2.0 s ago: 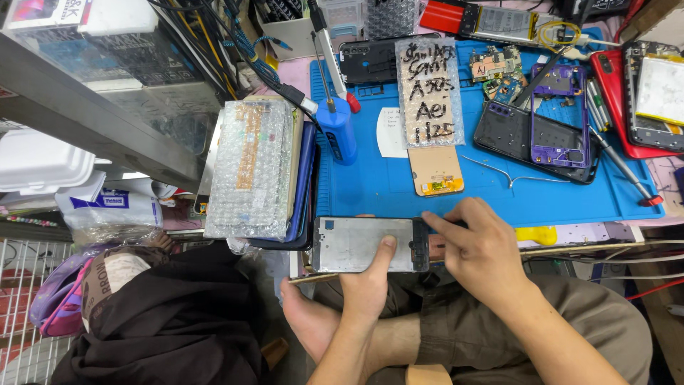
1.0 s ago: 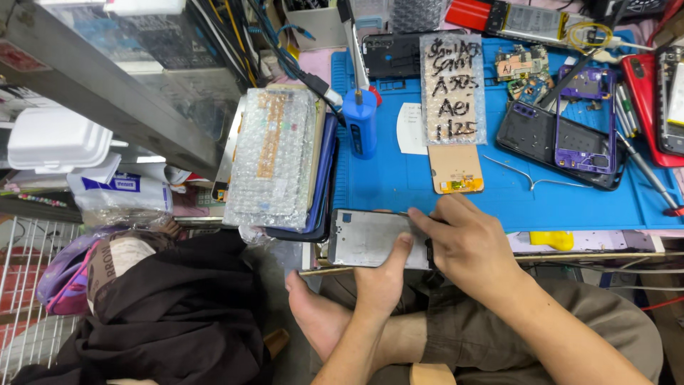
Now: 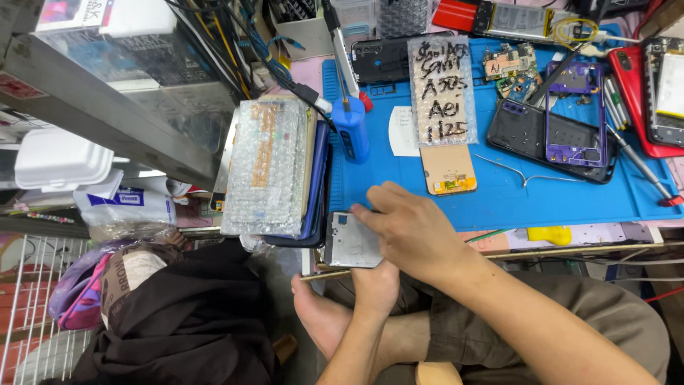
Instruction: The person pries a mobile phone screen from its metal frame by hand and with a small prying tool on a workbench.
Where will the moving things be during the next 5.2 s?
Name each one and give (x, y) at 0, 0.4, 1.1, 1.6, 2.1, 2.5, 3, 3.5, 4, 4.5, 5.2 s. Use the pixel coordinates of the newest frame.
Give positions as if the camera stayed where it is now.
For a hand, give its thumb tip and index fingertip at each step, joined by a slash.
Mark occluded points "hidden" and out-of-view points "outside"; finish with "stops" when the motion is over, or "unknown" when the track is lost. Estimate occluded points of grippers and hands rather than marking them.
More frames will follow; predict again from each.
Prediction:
phone screen with silver backing: (374, 242) (368, 241) (382, 245) (418, 280) (415, 277) (433, 279) (496, 350) (450, 297) (411, 278) (411, 275) (410, 271)
small green-handled prying tool: hidden hidden (405, 203) (472, 238) (540, 245) (543, 242) (524, 266) (504, 232) (461, 228) (466, 224) (463, 221)
left hand: (397, 239)/(378, 216) (394, 238)/(377, 216) (404, 245)/(394, 222) (453, 276)/(439, 246) (444, 279)/(416, 239) (464, 285)/(432, 234) (524, 383)/(520, 314) (452, 275)/(444, 243) (412, 256)/(387, 207) stops
right hand: (387, 232)/(363, 209) (382, 231)/(353, 209) (391, 213)/(367, 196) (451, 245)/(447, 236) (512, 258)/(512, 249) (541, 257)/(510, 244) (508, 289)/(488, 268) (478, 227)/(471, 229) (468, 238)/(445, 214) (463, 237)/(438, 214) (453, 234)/(432, 214)

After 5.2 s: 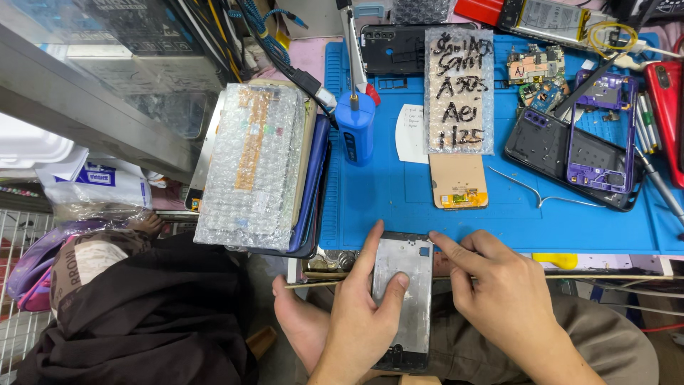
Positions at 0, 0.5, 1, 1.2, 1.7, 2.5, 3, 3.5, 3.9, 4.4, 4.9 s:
small green-handled prying tool: (465, 249) (464, 244) (465, 245) (461, 242) (453, 239) (437, 233) (430, 234) (434, 238) (438, 241) (442, 245) (438, 250)
left hand: (404, 281)/(382, 227) (405, 282)/(385, 225) (407, 280)/(387, 225) (409, 280)/(387, 224) (406, 276)/(386, 223) (407, 279)/(385, 223) (404, 278)/(383, 221) (406, 277)/(367, 206) (405, 280)/(368, 206) (404, 280)/(377, 219) (409, 280)/(381, 230)
right hand: (453, 261)/(431, 237) (456, 263)/(428, 237) (450, 261)/(425, 235) (447, 261)/(424, 237) (445, 256)/(419, 234) (428, 248)/(408, 233) (419, 248)/(397, 231) (420, 244)/(391, 225) (425, 237)/(385, 226) (438, 260)/(416, 235) (439, 272)/(416, 236)

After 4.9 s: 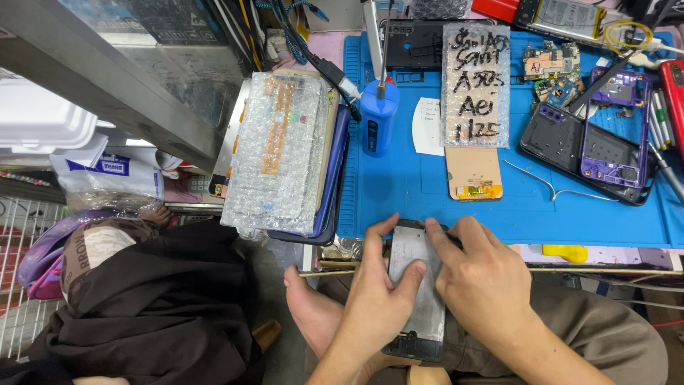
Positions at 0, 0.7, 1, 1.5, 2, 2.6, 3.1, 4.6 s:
phone screen with silver backing: (415, 290) (413, 285) (413, 286) (414, 284) (416, 287) (412, 286) (412, 289) (498, 336)
small green-handled prying tool: (451, 236) (464, 233) (457, 234) (450, 229) (445, 229) (443, 228) (437, 219) (561, 325)
left hand: (423, 264)/(396, 216) (418, 263)/(394, 217) (418, 264)/(393, 217) (418, 262)/(394, 216) (422, 265)/(397, 219) (420, 261)/(394, 214) (420, 261)/(396, 212) (499, 298)/(494, 294)
right hand: (452, 258)/(430, 222) (454, 247)/(426, 221) (454, 252)/(434, 228) (452, 255)/(430, 224) (451, 253)/(428, 224) (447, 251)/(423, 221) (442, 241)/(413, 218) (524, 334)/(509, 328)

